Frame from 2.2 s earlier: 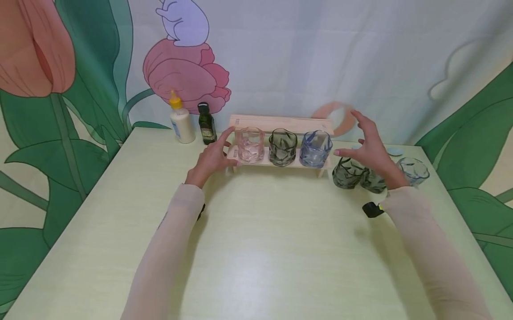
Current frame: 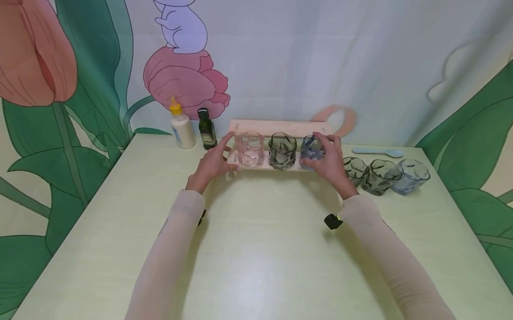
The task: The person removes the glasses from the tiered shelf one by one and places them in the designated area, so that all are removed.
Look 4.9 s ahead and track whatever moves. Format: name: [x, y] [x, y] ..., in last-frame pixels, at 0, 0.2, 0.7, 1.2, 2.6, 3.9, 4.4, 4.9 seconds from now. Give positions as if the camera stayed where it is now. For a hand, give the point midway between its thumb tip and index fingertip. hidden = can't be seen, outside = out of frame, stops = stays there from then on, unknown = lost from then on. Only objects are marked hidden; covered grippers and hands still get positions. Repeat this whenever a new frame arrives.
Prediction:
blue glass tumbler: [314, 152] [315, 152] [316, 150] [323, 154] [348, 188] [352, 196] [353, 197] [358, 195]
right hand: [304, 147] [304, 147] [306, 145] [312, 150] [335, 182] [341, 190] [343, 188] [341, 170]

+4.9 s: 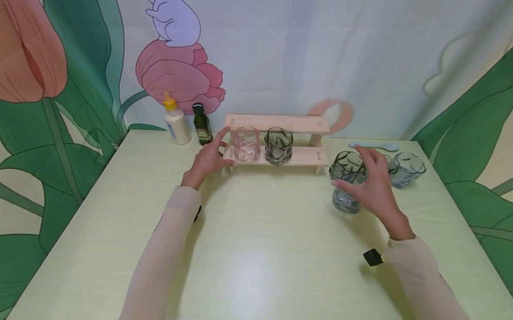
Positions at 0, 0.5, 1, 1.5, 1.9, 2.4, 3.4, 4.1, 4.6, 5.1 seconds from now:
dark green glass tumbler: [278, 146] [278, 146] [278, 146] [278, 146] [277, 147] [277, 146] [287, 145] [319, 151] [351, 159] [382, 170]
right hand: [337, 165] [305, 151] [283, 147] [271, 143] [269, 143] [269, 143] [280, 142] [309, 146] [339, 155] [367, 163]

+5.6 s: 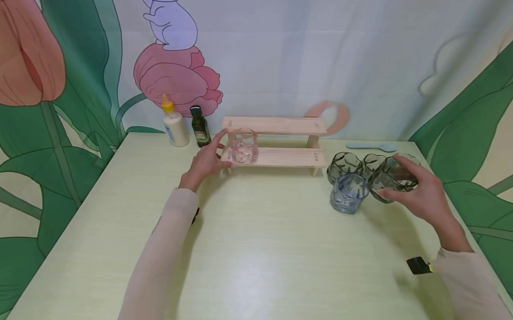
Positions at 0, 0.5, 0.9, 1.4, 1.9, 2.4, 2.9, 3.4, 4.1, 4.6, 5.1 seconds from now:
dark green glass tumbler: [392, 179] [391, 187] [385, 192] [380, 194] stops
right hand: [376, 172] [375, 181] [370, 185] [365, 187] [366, 186] [373, 179] [340, 155] [294, 152] [256, 149] [247, 146] [242, 144]

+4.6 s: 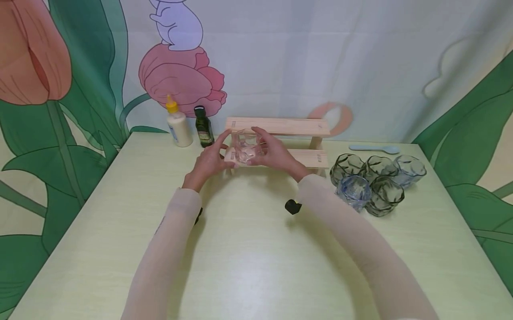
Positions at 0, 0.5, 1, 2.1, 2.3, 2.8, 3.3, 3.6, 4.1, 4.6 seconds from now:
pink glass tumbler: [247, 147] [246, 146] [247, 147] [296, 146] [314, 147] [349, 151] [382, 157] [399, 160] [421, 171] [437, 182]
right hand: [250, 146] [245, 145] [246, 145] [290, 144] [307, 144] [340, 147] [370, 152] [388, 156] [410, 164] [423, 172]

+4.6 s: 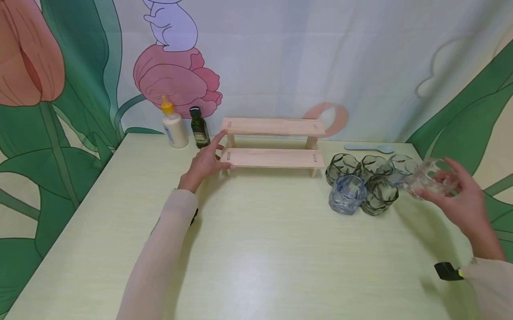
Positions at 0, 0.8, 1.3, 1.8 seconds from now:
pink glass tumbler: [430, 180] [420, 192] [412, 195] [410, 195]
right hand: [416, 171] [405, 183] [397, 187] [396, 189]

